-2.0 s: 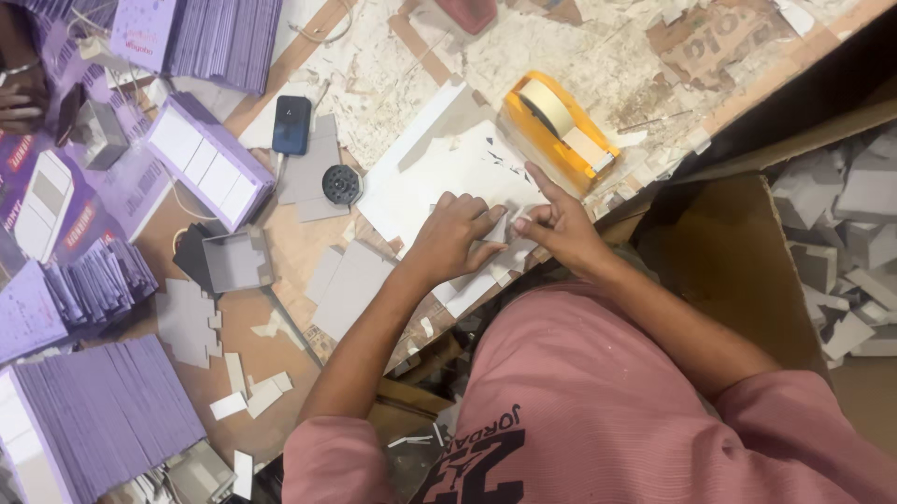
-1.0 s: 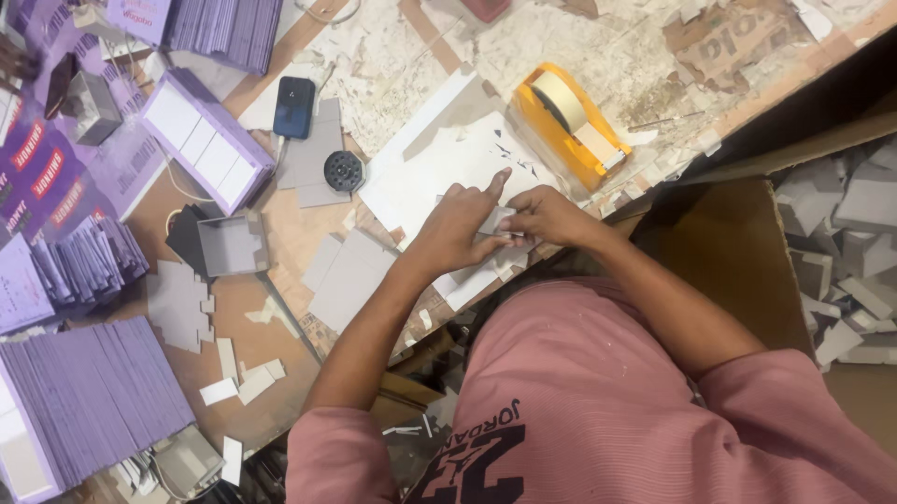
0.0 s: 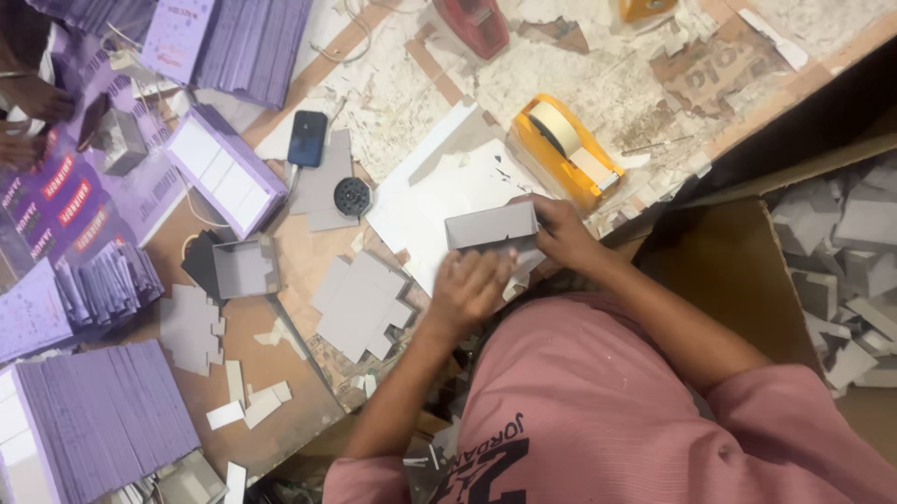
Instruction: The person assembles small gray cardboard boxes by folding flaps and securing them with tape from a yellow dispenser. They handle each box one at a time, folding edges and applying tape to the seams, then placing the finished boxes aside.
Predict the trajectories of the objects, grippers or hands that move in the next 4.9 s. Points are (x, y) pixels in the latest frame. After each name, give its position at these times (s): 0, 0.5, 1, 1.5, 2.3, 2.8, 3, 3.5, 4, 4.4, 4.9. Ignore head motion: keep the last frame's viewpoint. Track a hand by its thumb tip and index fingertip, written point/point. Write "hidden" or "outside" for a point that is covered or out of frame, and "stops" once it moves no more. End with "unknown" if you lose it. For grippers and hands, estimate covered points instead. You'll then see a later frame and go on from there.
small gray cardboard box: (492, 231) (512, 237) stops
left hand: (513, 265)/(516, 242) (497, 249)/(509, 219) (508, 254)/(510, 220) (508, 255)/(511, 224) (499, 258)/(513, 227) (505, 253)/(512, 223) (502, 252)/(511, 223) (502, 252)/(511, 224) (500, 251)/(510, 221) (503, 250)/(506, 220) (513, 251)/(497, 203)
right hand: (537, 228)/(510, 208) (538, 243)/(508, 206) (530, 250)/(515, 206) (530, 252)/(517, 206) (531, 253)/(517, 209) (593, 174)/(593, 162) (588, 171)/(596, 178) (635, 197)/(634, 197) (535, 229)/(543, 162) (516, 224)/(522, 181) (519, 229)/(511, 217)

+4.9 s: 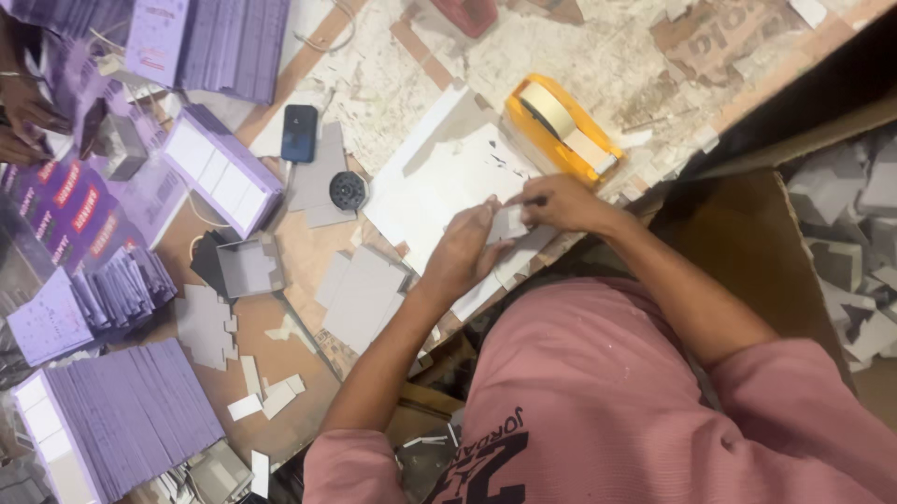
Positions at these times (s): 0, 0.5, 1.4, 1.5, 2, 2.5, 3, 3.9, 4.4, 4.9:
left hand: (512, 242)/(490, 195) (499, 223)/(463, 175) (509, 252)/(520, 215) (510, 253)/(519, 216) (513, 250)/(519, 214) (513, 247)/(519, 209) (509, 248)/(516, 209) (521, 237)/(527, 204) stops
right hand: (519, 216)/(511, 204) (532, 217)/(540, 189) (522, 236)/(524, 222) (522, 234)/(524, 219) (518, 228)/(523, 219) (520, 229)/(524, 218) (516, 229)/(523, 217) (521, 216)/(523, 207) (522, 218)/(524, 205) (554, 200)/(559, 195)

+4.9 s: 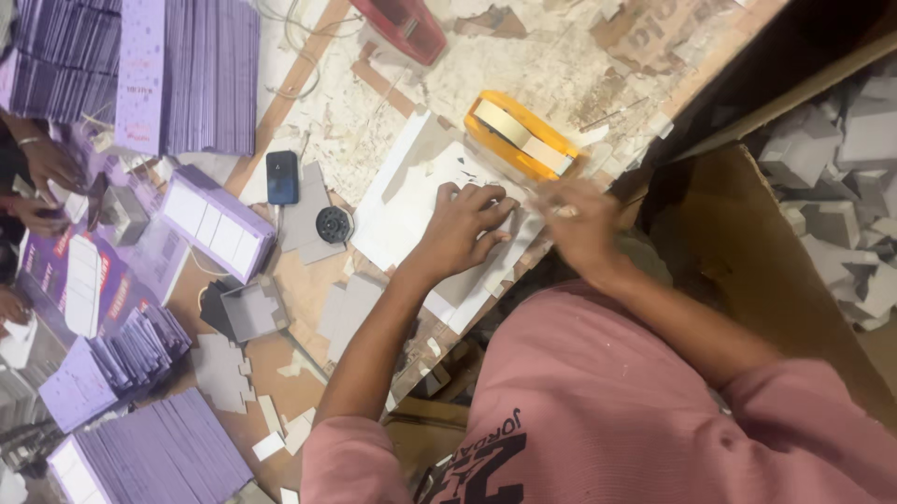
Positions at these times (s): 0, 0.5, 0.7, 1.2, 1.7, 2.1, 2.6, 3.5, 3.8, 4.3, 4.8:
small gray cardboard box: (496, 220) (497, 220) (496, 219) (496, 218) (499, 223) (497, 224) (500, 224) (460, 208) (465, 227) (494, 223) (504, 216)
left hand: (506, 239)/(512, 206) (507, 239)/(513, 206) (508, 239)/(514, 206) (508, 241)/(513, 207) (505, 243)/(513, 206) (505, 244)/(515, 204) (506, 246)/(512, 202) (463, 207)/(446, 189) (436, 201)/(441, 204) (494, 257)/(485, 204) (502, 237)/(498, 199)
right hand: (533, 202)/(538, 197) (560, 155)/(562, 166) (577, 171)/(574, 181) (618, 185)/(613, 155) (515, 228)/(522, 192) (508, 226)/(518, 207) (517, 227)/(517, 218) (494, 240)/(496, 194) (484, 253)/(482, 205) (524, 235)/(504, 199) (515, 239)/(508, 195)

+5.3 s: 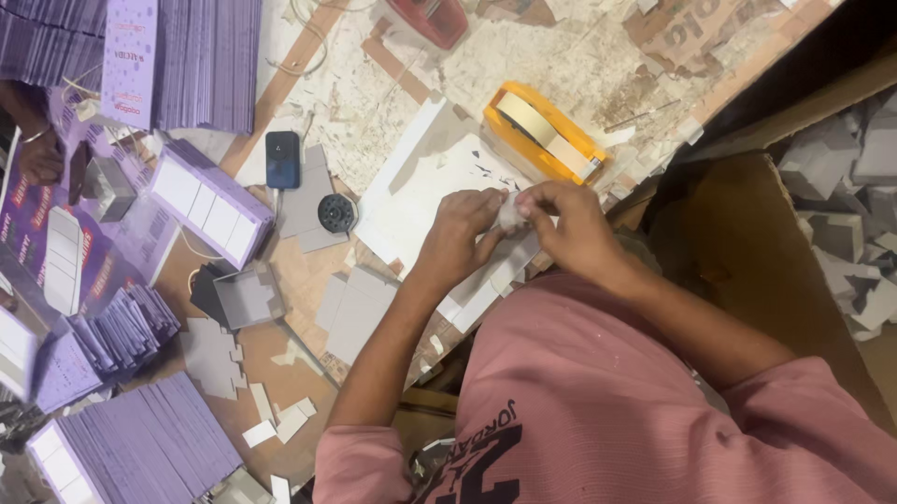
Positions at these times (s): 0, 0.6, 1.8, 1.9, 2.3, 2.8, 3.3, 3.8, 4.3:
right hand: (521, 204)/(519, 204) (576, 217)/(585, 218) (610, 188)/(605, 192) (645, 186)/(643, 185) (545, 232)/(558, 188) (520, 221)/(539, 186) (519, 225)/(536, 192) (536, 200)/(533, 193) (516, 204)/(523, 211)

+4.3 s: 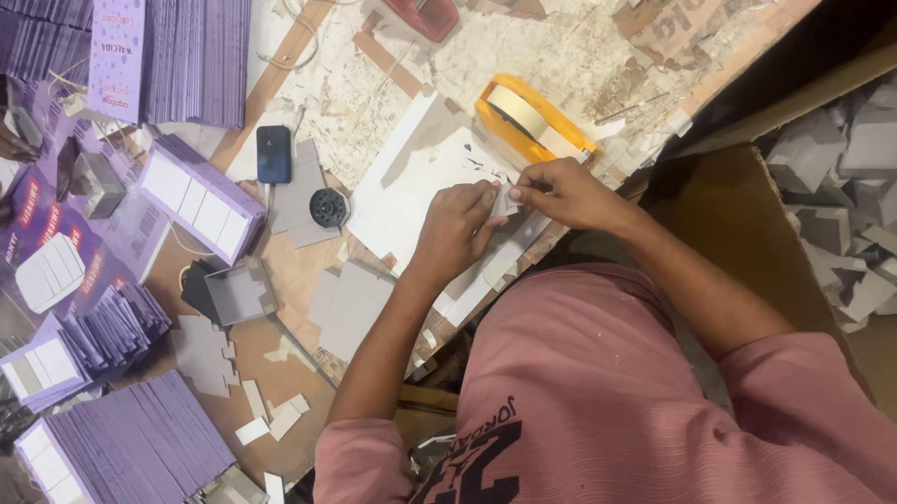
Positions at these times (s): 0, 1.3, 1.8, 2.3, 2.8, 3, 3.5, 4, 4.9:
small gray cardboard box: (500, 202) (500, 212) (499, 217) (507, 203) (508, 208) (501, 201) (507, 194) (510, 194) (467, 210)
left hand: (506, 219)/(497, 188) (500, 230)/(491, 192) (500, 235)/(493, 193) (501, 230)/(493, 190) (504, 236)/(497, 193) (497, 226)/(489, 188) (509, 215)/(502, 181) (507, 212)/(501, 183) (421, 214)/(412, 182)
right hand: (511, 194)/(518, 201) (514, 187)/(521, 190) (512, 197)/(531, 197) (531, 185)/(532, 161) (534, 192)/(537, 188) (528, 189)/(529, 193) (527, 180)/(535, 187) (527, 203)/(539, 204) (537, 203)/(538, 182)

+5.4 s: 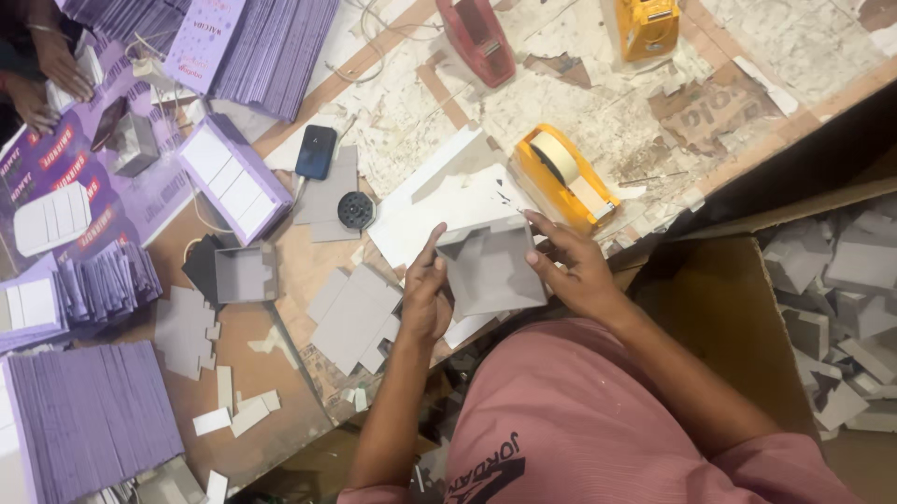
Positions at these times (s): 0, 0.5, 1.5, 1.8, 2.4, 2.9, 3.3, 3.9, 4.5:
small gray cardboard box: (492, 266) (494, 280) (513, 280) (538, 276) hidden hidden hidden hidden hidden
gray die-cut cardboard box blank: (356, 315) (356, 315) (356, 315) (356, 315) (356, 315) (357, 312) (355, 303) (448, 257) (470, 273)
left hand: (443, 258)/(445, 226) (441, 274)/(453, 237) (466, 250)/(484, 252) (482, 247)/(484, 232) (461, 267)/(456, 254) (394, 302)/(352, 250) (388, 301)/(330, 244) (454, 257)/(395, 209) (440, 314)/(440, 218)
right hand: (530, 260)/(529, 219) (526, 300)/(530, 233) (555, 250)/(545, 242) (585, 253)/(574, 230) (840, 346)/(819, 341) (690, 275)/(700, 262) (681, 274)/(691, 259) (463, 276)/(455, 259) (478, 254)/(459, 178)

